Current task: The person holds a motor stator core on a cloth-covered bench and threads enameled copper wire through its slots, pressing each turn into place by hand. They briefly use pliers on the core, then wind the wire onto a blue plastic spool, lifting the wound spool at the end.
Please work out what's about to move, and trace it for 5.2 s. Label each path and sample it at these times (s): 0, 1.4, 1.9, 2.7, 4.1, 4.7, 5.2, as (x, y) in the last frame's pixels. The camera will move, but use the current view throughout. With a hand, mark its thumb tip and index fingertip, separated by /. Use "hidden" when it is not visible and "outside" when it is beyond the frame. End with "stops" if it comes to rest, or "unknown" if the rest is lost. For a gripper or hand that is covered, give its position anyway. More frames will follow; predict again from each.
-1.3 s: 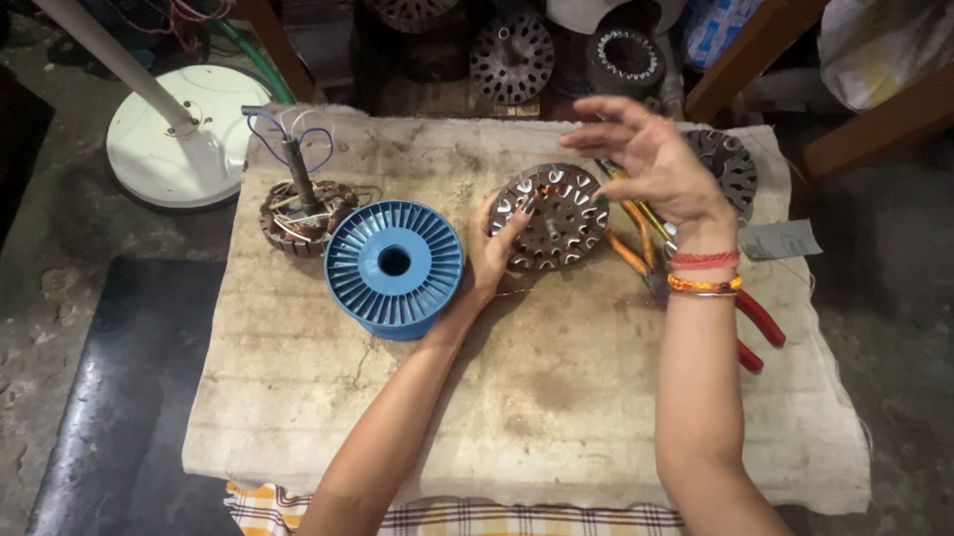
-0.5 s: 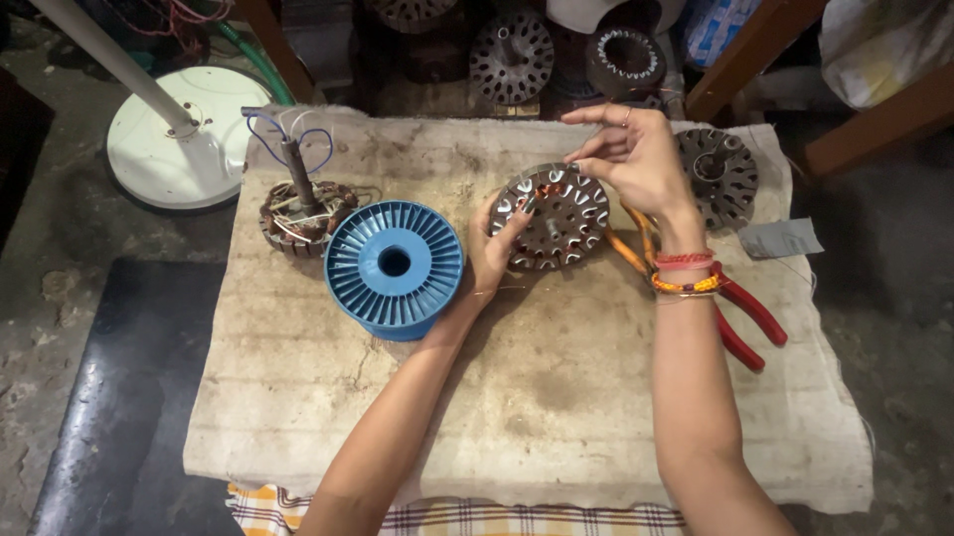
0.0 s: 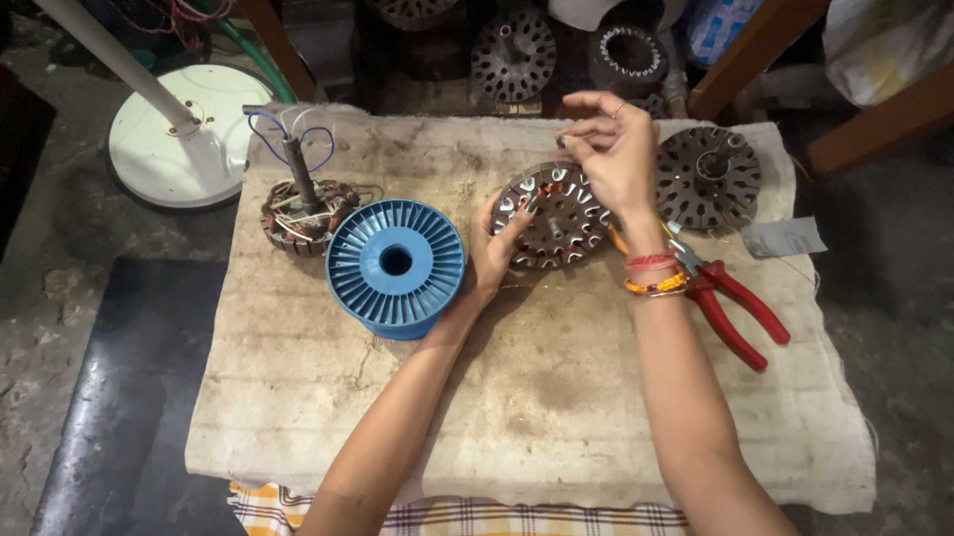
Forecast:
right hand: (566, 137)/(566, 97) (608, 139)/(609, 98) (583, 219)/(556, 139) (569, 137)/(569, 95) (630, 177)/(615, 126) (588, 217)/(547, 143) (577, 175)/(563, 124)

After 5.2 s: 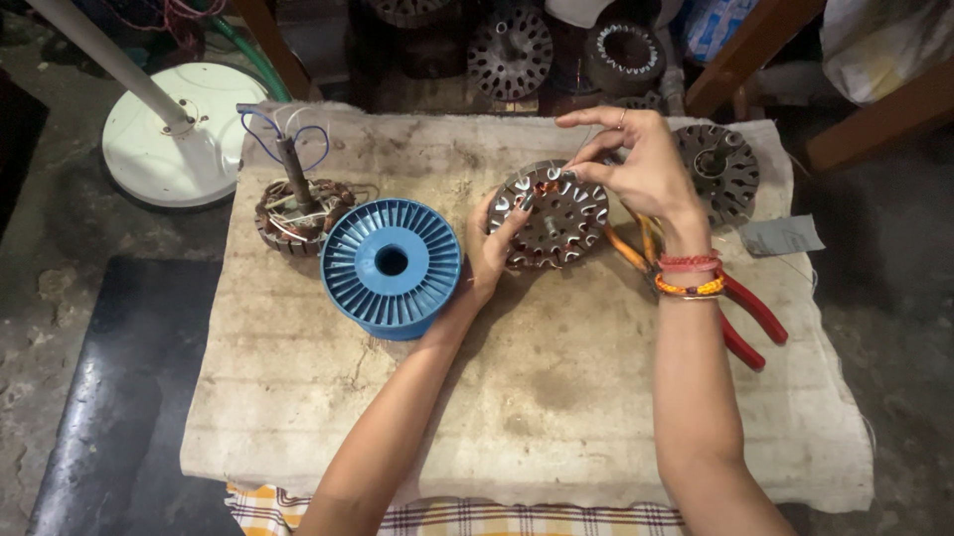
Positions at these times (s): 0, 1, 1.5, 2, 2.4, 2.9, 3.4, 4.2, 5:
right hand: (574, 173)/(560, 122) (567, 146)/(570, 109) (586, 140)/(590, 110) (554, 134)/(553, 111) (548, 127)/(548, 100) (544, 125)/(544, 100) (586, 113)/(590, 88) (613, 220)/(576, 146) (580, 175)/(572, 118)

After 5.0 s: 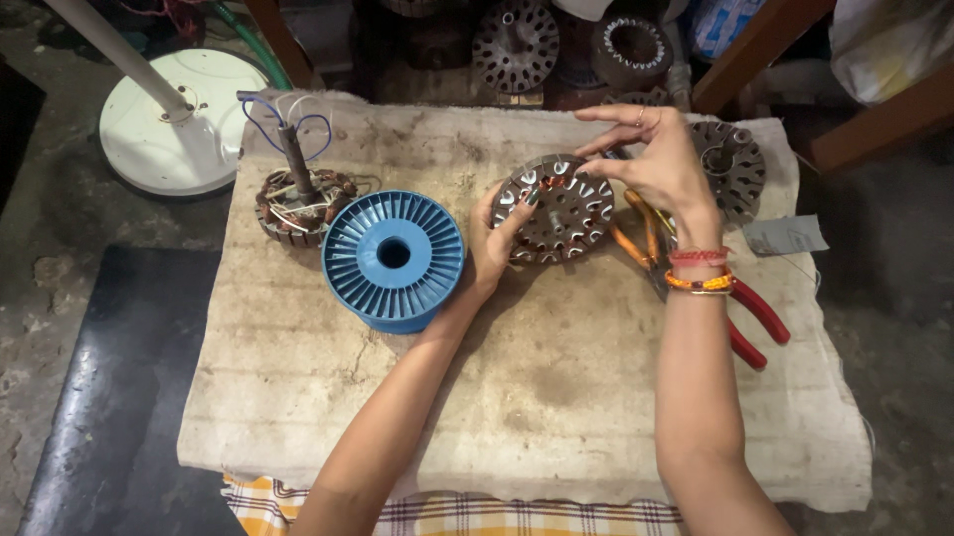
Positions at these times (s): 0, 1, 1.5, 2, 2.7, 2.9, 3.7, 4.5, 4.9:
right hand: (583, 171)/(577, 112) (546, 133)/(542, 94) (551, 127)/(554, 90) (649, 106)/(653, 63) (582, 159)/(573, 126) (576, 137)/(572, 115) (565, 124)/(563, 112) (593, 212)/(564, 170) (572, 200)/(564, 179)

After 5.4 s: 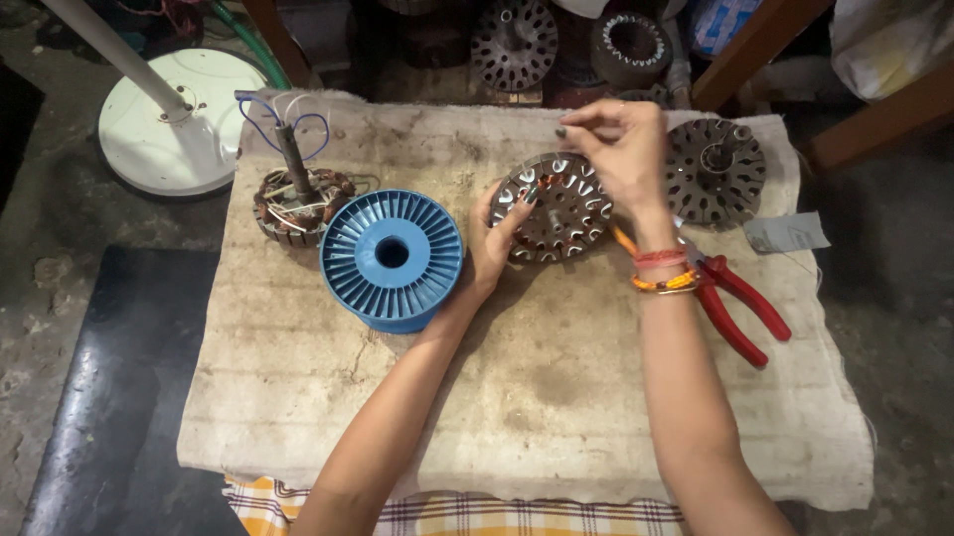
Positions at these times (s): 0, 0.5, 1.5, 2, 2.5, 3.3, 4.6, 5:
right hand: (568, 127)/(563, 116) (567, 130)/(573, 126) (670, 151)/(680, 92) (645, 139)/(646, 130) (703, 238)/(698, 225) (863, 267)/(811, 281) (595, 172)/(599, 159) (578, 141)/(582, 130)

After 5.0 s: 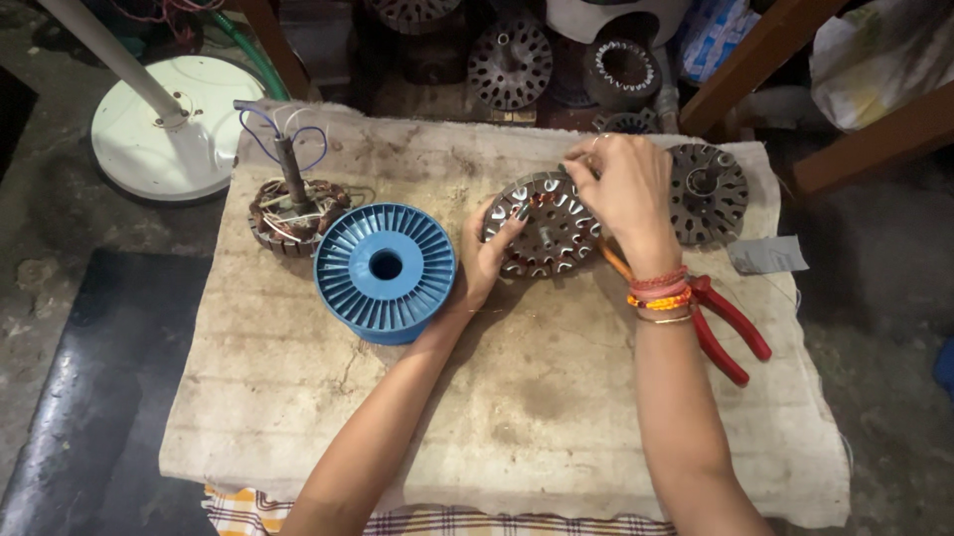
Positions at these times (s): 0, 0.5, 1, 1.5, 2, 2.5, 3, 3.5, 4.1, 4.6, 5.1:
right hand: (570, 160)/(574, 149) (541, 158)/(543, 153) (547, 169)/(539, 162) (571, 170)/(562, 170) (686, 218)/(680, 221) (584, 172)/(592, 134) (657, 195)/(655, 154) (583, 203)/(591, 159) (579, 167)/(578, 155) (576, 159)/(577, 144) (549, 148)/(544, 141)

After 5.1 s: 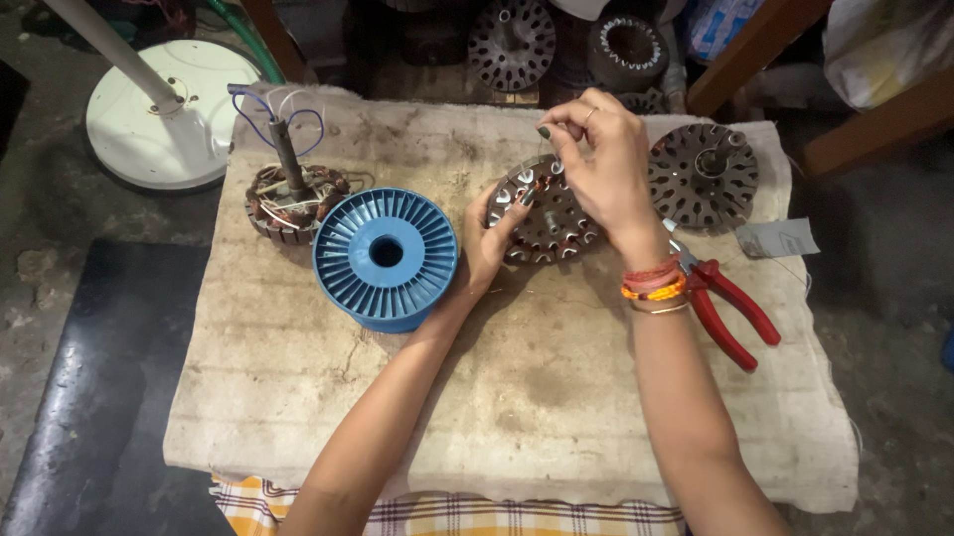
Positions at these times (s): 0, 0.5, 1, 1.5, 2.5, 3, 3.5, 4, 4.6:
right hand: (553, 130)/(547, 124) (603, 180)/(589, 186) (617, 178)/(615, 159) (581, 191)/(604, 163) (596, 147)/(591, 141) (558, 140)/(559, 129) (555, 143)/(549, 143) (561, 136)/(551, 133) (642, 176)/(626, 167)

